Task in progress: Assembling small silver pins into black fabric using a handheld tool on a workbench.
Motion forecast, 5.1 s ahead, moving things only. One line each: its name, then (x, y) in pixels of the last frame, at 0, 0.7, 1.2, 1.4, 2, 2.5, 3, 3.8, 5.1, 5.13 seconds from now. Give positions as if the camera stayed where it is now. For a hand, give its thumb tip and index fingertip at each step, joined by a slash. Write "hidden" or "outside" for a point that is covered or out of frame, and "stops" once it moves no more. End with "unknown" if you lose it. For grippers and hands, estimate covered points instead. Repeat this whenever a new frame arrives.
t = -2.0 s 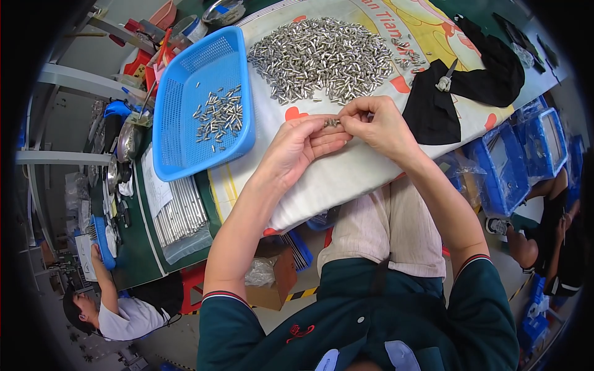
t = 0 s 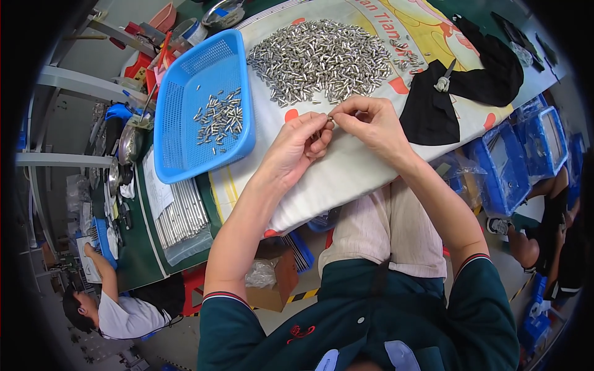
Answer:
handful of small silver pins: (324, 126) (325, 127) (317, 126) (317, 127) (313, 136) (327, 128) (327, 128) (327, 128) hidden hidden
small silver pin: hidden hidden hidden hidden hidden hidden hidden hidden (217, 88) (234, 88)
right hand: (336, 118)/(332, 116) (338, 122)/(338, 117) (376, 99)/(375, 93) (347, 120)/(346, 115) (326, 130)/(323, 122) (336, 124)/(332, 121) (334, 122)/(332, 121) (335, 123)/(333, 121) (362, 122)/(363, 118) (361, 123)/(363, 120)

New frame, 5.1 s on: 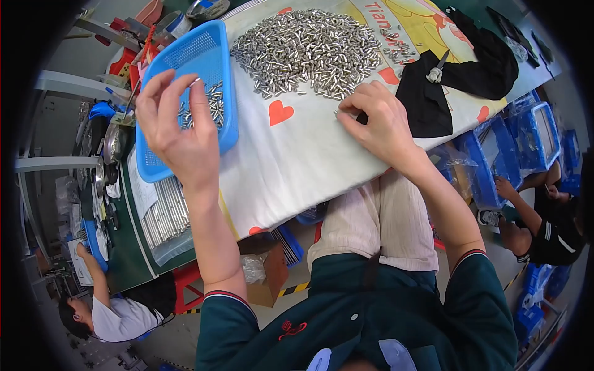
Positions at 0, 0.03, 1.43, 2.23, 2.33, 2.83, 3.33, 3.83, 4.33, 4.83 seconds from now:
pointed metal tool with cloth-wrapped handle: (436, 71) (436, 71) (436, 71) (436, 71) (436, 71) (436, 71) (436, 71) (426, 79) (461, 71) (446, 79)
small silver pin: (195, 82) (212, 80) (325, 121) (325, 120) (325, 121) (321, 118) (318, 123) (382, 98) (405, 97) (404, 100)
small silver pin: (336, 113) (337, 113) (328, 120) (327, 118) (327, 119) (319, 102) (379, 47) hidden hidden hidden
left hand: (194, 85)/(189, 81) (216, 85)/(211, 80) (321, 125)/(321, 116) (318, 122)/(320, 114) (318, 121)/(321, 115) (315, 116)/(323, 112) (312, 125)/(316, 119) (377, 99)/(378, 96) (400, 100)/(399, 95) (397, 102)/(394, 99)
right hand: (348, 114)/(349, 110) (348, 115)/(349, 112) (336, 123)/(328, 117) (331, 120)/(330, 121) (331, 119)/(330, 121) (321, 104)/(321, 105) (384, 54)/(380, 48) (437, 84)/(432, 74) (484, 50)/(472, 62) (473, 51)/(456, 75)

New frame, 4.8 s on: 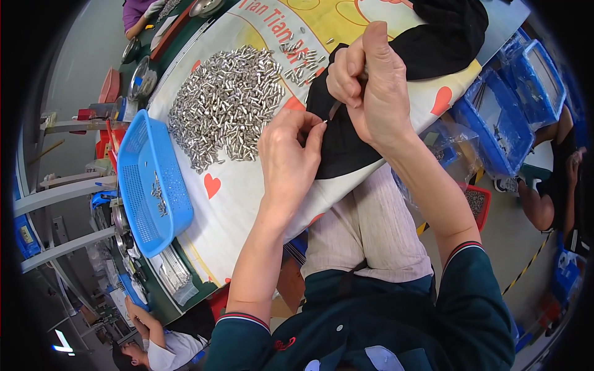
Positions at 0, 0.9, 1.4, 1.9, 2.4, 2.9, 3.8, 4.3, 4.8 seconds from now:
pointed metal tool with cloth-wrapped handle: (355, 83) (355, 87) (356, 89) (348, 98) (359, 96) (358, 98) (346, 95) (355, 90) (355, 92)
small silver pin: (326, 122) (325, 123) (324, 123) (324, 123) (324, 123) (325, 124) (324, 121) (295, 105) (297, 99)
left hand: (317, 128)/(312, 127) (315, 128)/(311, 128) (315, 129)/(312, 129) (315, 128)/(312, 128) (314, 129)/(312, 129) (315, 129)/(313, 127) (313, 125)/(311, 118) (286, 106)/(297, 96) (292, 104)/(289, 96)
right hand: (372, 24)/(358, 76) (357, 37)/(362, 88) (361, 40)/(362, 89) (344, 52)/(349, 104) (365, 51)/(363, 99) (362, 53)/(360, 99) (338, 55)/(347, 101) (354, 52)/(358, 96) (353, 52)/(357, 97)

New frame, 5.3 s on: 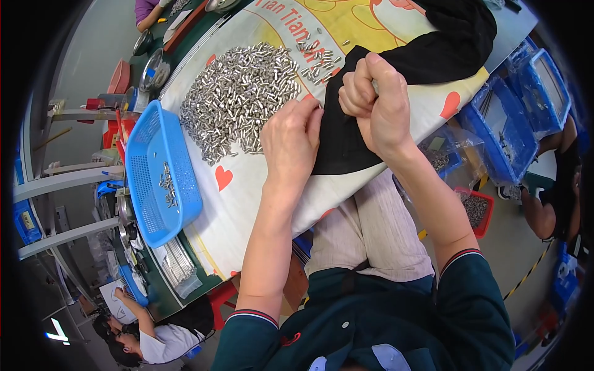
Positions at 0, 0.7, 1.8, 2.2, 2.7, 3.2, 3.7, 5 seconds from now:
pointed metal tool with cloth-wrapped handle: (368, 94) (368, 95) (373, 100) (372, 100) (358, 103) (365, 103) hidden (370, 99)
small silver pin: (321, 106) (337, 126) (338, 126) (339, 126) (339, 124) (318, 119) (311, 106) (333, 136)
left hand: (315, 113)/(314, 107) (330, 129)/(325, 126) (330, 130)/(324, 130) (330, 130)/(324, 130) (331, 127)/(325, 128) (310, 109)/(314, 114) (300, 102)/(311, 95) (328, 147)/(310, 141)

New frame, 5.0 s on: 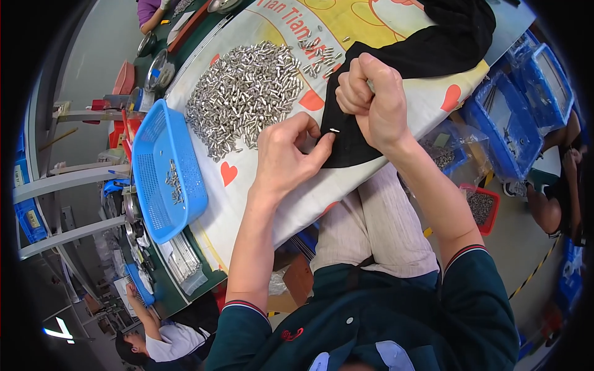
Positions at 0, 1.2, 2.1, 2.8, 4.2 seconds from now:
pointed metal tool with cloth-wrapped handle: (368, 92) (359, 97) (357, 99) (342, 107) (356, 93)
small silver pin: (334, 131) (333, 127) (334, 127) (332, 125) (300, 81)
left hand: (329, 141)/(312, 136) (324, 132)/(320, 134) (325, 132)/(321, 134) (325, 131)/(320, 132) (297, 86)/(296, 84)
right hand: (362, 56)/(369, 96) (358, 57)/(366, 99) (359, 57)/(364, 101) (328, 74)/(343, 113) (344, 61)/(361, 99)

